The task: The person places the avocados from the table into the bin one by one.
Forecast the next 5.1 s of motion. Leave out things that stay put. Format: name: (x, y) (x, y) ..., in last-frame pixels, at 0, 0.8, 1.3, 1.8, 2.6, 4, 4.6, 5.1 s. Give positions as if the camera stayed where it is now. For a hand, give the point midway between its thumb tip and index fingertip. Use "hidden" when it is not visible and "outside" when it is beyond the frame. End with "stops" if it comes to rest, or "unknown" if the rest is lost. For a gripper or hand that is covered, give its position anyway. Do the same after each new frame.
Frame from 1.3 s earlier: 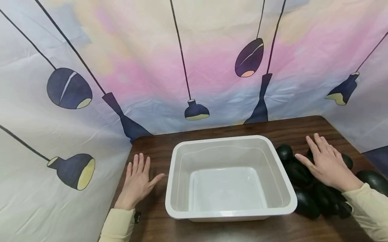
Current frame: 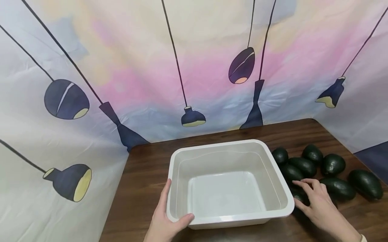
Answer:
dark green avocado: (299, 200) (298, 201) (302, 189) (309, 170) (282, 177) (266, 187) stops
right hand: (288, 193) (286, 199) (293, 184) (306, 167) (276, 175) (257, 187) stops

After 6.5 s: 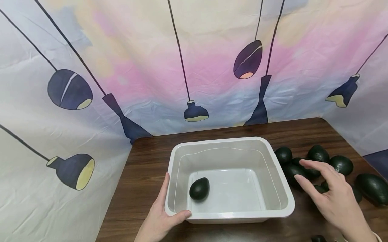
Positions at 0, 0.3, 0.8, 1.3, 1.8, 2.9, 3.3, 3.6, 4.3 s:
dark green avocado: (319, 193) (319, 193) (319, 193) (318, 194) (320, 195) (329, 177) (315, 180) (302, 183) (279, 185)
right hand: (294, 170) (308, 175) (309, 182) (307, 190) (313, 195) (323, 173) (307, 178) (290, 183) (270, 188)

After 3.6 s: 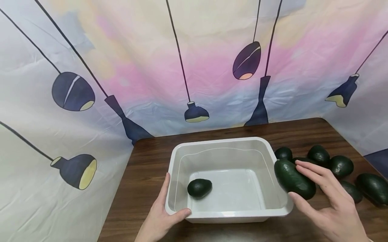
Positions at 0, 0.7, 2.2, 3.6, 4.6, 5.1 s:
dark green avocado: (295, 179) (274, 182) (264, 185) (217, 177) stops
right hand: (288, 182) (268, 186) (258, 189) (325, 171) (294, 178) (294, 177)

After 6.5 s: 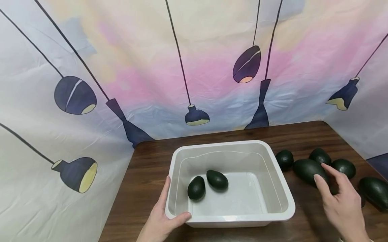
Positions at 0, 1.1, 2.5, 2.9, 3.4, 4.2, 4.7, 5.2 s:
dark green avocado: (312, 173) (292, 182) (277, 192) (274, 194) (251, 180) stops
right hand: (316, 169) (294, 178) (271, 187) (268, 188) (280, 184) (349, 171) (346, 179) (337, 184)

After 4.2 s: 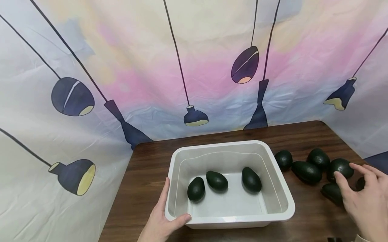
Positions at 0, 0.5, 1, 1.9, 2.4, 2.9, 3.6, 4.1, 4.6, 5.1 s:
dark green avocado: (336, 194) (336, 194) (336, 194) (340, 191) (345, 184) (341, 178) (309, 183) (287, 188) (271, 193) (267, 192)
right hand: (348, 171) (345, 178) (336, 183) (338, 186) (346, 176) (335, 169) (299, 180) (278, 188) (262, 195) (258, 195)

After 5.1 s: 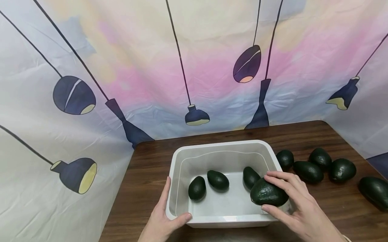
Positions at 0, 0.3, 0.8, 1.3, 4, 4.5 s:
dark green avocado: (269, 192) (267, 193) (220, 196) stops
dark green avocado: (375, 192) (375, 192) (375, 192) (375, 192) (374, 185) (373, 173)
right hand: (260, 195) (259, 195) (263, 192) (285, 185) (377, 175) (372, 166)

